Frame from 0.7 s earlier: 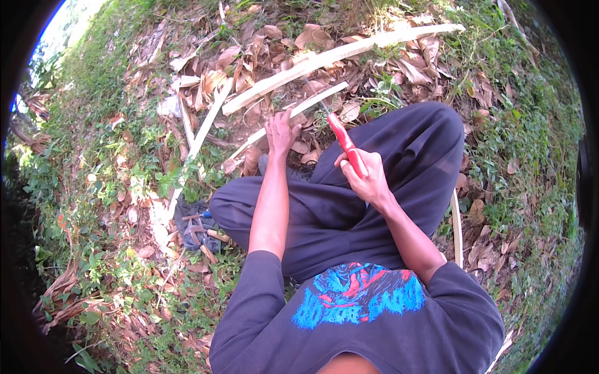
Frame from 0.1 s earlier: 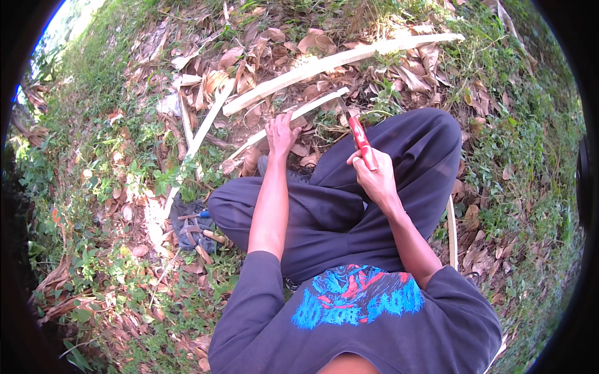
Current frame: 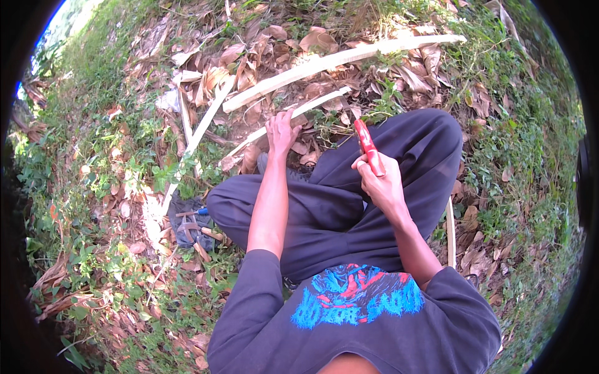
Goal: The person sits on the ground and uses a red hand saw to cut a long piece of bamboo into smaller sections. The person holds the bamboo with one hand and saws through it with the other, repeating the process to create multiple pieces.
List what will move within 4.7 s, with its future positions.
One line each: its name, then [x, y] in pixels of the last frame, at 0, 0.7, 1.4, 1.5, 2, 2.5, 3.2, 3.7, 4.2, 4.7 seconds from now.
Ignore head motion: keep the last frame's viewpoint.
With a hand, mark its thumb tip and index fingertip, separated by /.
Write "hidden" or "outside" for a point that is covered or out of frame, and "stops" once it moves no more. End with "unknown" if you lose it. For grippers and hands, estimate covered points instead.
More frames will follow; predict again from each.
red-handled hand saw: [362, 137] [365, 122] [346, 148] [346, 149] [349, 149] [343, 149] [351, 128] [370, 114] [437, 104] [465, 106]
short thin bamboo strip: [298, 111] [298, 111] [298, 111] [298, 111] [298, 111] [293, 113] [266, 82] [283, 71] [282, 68] [276, 68]
thick bamboo slat: [255, 147] [255, 147] [255, 147] [255, 147] [255, 147] [257, 146] [242, 131] [250, 118] [261, 105] [255, 105]
left hand: [299, 128]/[293, 109] [301, 122]/[292, 107] [292, 101]/[288, 98] [291, 102]/[289, 100] [278, 103]/[277, 106] [296, 115]/[283, 104] [273, 100]/[252, 86] [284, 89]/[269, 71] [279, 95]/[269, 78] [258, 83]/[251, 77]
right hand: [361, 165]/[356, 169] [372, 154]/[367, 159] [364, 187]/[359, 193] [364, 188]/[359, 194] [379, 185]/[371, 190] [364, 176]/[358, 181] [373, 163]/[365, 167] [403, 165]/[393, 169] [475, 167]/[461, 164] [495, 166]/[487, 159]

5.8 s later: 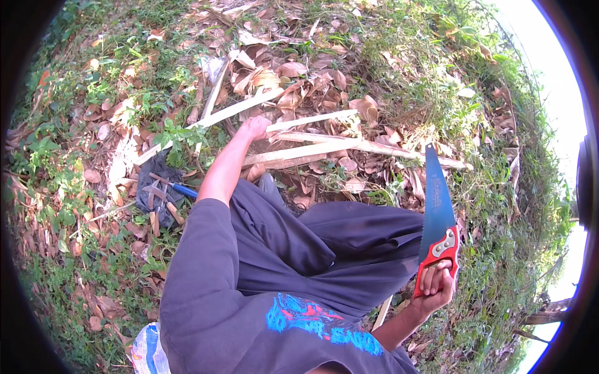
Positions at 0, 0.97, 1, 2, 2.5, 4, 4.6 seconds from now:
red-handled hand saw: [438, 224] [438, 238] [439, 239] [449, 239] [448, 237] [400, 225] [375, 221]
thick bamboo slat: [299, 154] [295, 161] [295, 160] [260, 139] [246, 112] [305, 152] [296, 143]
left hand: [264, 132]/[267, 128] [298, 171]/[308, 158] [298, 170]/[308, 156] [265, 147]/[273, 133] [239, 125]/[245, 110] [312, 168]/[311, 145] [305, 157]/[302, 133]
right hand: [449, 271]/[442, 265] [443, 283]/[437, 276] [444, 284]/[437, 277] [452, 284]/[446, 277] [451, 278]/[446, 270] [403, 267]/[392, 262] [377, 264]/[368, 259]

